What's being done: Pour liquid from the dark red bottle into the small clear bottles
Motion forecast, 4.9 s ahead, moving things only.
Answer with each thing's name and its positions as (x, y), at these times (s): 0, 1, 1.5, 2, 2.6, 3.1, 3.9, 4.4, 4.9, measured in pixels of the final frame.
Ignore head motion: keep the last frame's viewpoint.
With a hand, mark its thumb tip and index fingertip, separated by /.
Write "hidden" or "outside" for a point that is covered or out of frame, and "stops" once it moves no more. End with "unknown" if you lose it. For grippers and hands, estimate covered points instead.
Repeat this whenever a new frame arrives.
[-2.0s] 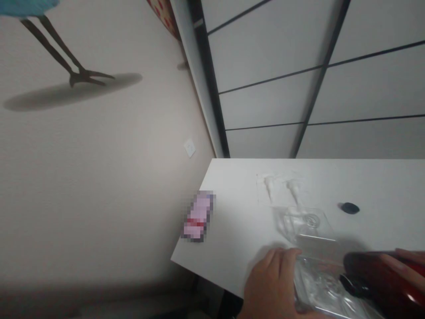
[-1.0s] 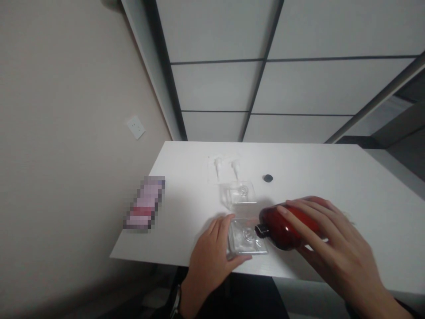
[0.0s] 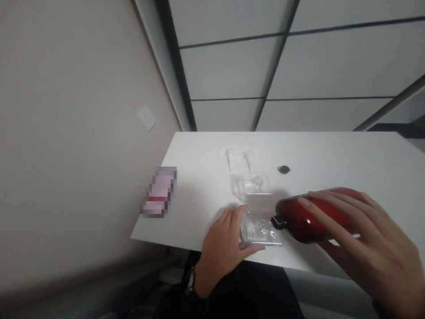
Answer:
dark red bottle: (319, 215) (318, 214) (320, 213) (321, 211) (327, 211) (331, 210) (336, 209) (338, 208) (334, 209)
right hand: (321, 219)/(307, 202) (318, 215)/(308, 199) (319, 214)/(299, 196) (321, 214)/(309, 198) (326, 213)/(316, 198) (329, 212)/(320, 198) (333, 212)/(320, 199) (337, 214)/(321, 201) (329, 214)/(321, 197)

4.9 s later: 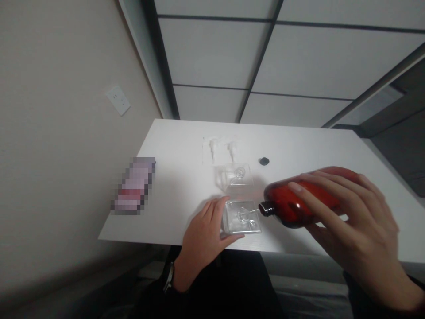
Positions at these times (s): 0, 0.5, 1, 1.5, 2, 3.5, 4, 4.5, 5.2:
dark red bottle: (309, 197) (295, 205) (304, 209) (304, 208) (303, 209) (311, 197) (309, 196) (314, 195) (326, 193)
small clear square bottle: (240, 217) (236, 213) (205, 197) (207, 178) (220, 174) (229, 207) stops
left hand: (239, 236)/(229, 200) (236, 231)/(228, 200) (204, 210)/(197, 183) (208, 190)/(200, 159) (230, 185)/(230, 148) (244, 227)/(242, 176) stops
right hand: (303, 201)/(301, 185) (281, 213)/(300, 179) (290, 216)/(305, 191) (290, 214)/(307, 190) (288, 214)/(307, 190) (303, 200)/(298, 184) (304, 200)/(291, 186) (309, 198)/(294, 186) (316, 196)/(311, 180)

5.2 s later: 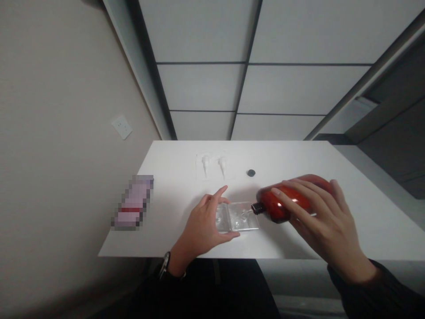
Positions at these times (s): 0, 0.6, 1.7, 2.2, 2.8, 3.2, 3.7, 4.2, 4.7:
dark red bottle: (292, 198) (296, 197) (304, 194) (306, 193) (306, 193) (305, 192) (304, 191) (301, 191) (298, 190)
right hand: (290, 202)/(276, 188) (296, 200)/(283, 189) (305, 200)/(285, 190) (305, 199)/(287, 189) (303, 199)/(285, 189) (304, 200)/(284, 190) (304, 200)/(282, 191) (305, 200)/(275, 193) (307, 201)/(272, 196)

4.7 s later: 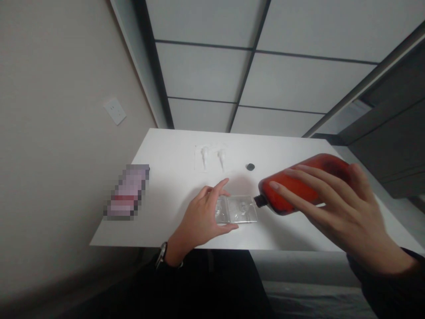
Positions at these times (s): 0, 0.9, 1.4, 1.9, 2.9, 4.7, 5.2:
dark red bottle: (302, 183) (286, 184) (279, 188) (281, 191) (266, 187) (271, 190) (282, 194)
small clear square bottle: (220, 210) (221, 211) (215, 210) (210, 203) (206, 197) (209, 197) (210, 197)
left hand: (233, 225)/(229, 180) (234, 227)/(230, 181) (224, 232)/(212, 178) (208, 225)/(200, 191) (206, 222)/(204, 191) (209, 222)/(206, 193) (208, 221)/(203, 191)
right hand: (308, 195)/(277, 188) (295, 194)/(256, 188) (286, 195)/(252, 189) (270, 192)/(247, 191) (248, 193)/(237, 192) (254, 189)/(245, 189) (277, 199)/(267, 180)

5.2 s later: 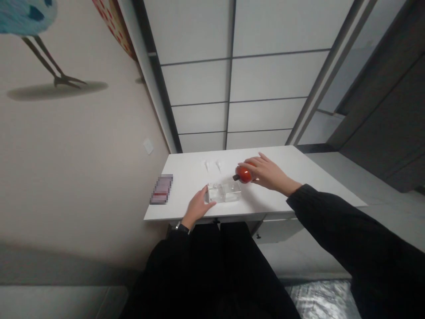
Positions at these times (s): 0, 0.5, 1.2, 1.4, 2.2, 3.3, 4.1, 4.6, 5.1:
dark red bottle: (248, 171) (257, 184) (253, 181) (253, 180) hidden (251, 181) (250, 181) (244, 170) (244, 170)
small clear square bottle: (214, 192) (215, 197) (215, 192) (220, 189) (219, 184) (215, 182) stops
black bottle cap: (238, 167) (238, 167) (238, 167) (238, 167) (238, 167) (245, 155) (253, 165) (246, 154) (246, 153)
left hand: (214, 202)/(209, 184) (209, 207)/(206, 188) (220, 203)/(210, 172) (226, 201)/(221, 171) (227, 193)/(222, 166) (202, 159)/(201, 156) stops
right hand: (250, 177)/(240, 166) (251, 191)/(257, 178) (246, 190)/(254, 171) (246, 191)/(253, 170) unknown

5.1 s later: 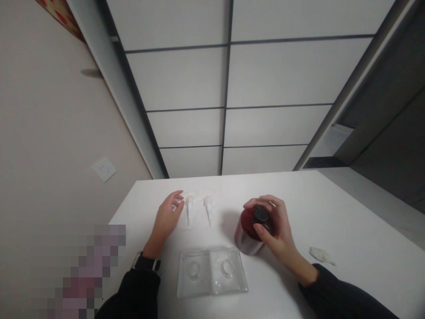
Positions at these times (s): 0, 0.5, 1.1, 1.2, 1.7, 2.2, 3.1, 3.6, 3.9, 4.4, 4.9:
black bottle cap: (261, 214) (259, 216) (261, 215) (259, 214) (261, 219) (257, 220) (258, 221) (252, 220) (249, 222) (252, 221) (252, 221)
white pump dispenser top: (189, 206) (189, 206) (189, 206) (189, 206) (190, 206) (171, 199) (187, 266) (196, 269) (195, 270) (194, 268) (196, 272)
left hand: (183, 201)/(183, 193) (180, 200)/(181, 192) (184, 200)/(183, 190) (185, 200)/(184, 190) (190, 204)/(194, 195) (172, 196)/(169, 183) (189, 272)/(192, 254) (206, 291)/(196, 260) (209, 291)/(199, 258) (210, 289)/(199, 258) (210, 287)/(202, 263)
right hand: (254, 222)/(258, 206) (263, 224)/(247, 213) (253, 223)/(255, 210) (256, 223)/(257, 211) (260, 220)/(250, 219) (266, 230)/(244, 211) stops

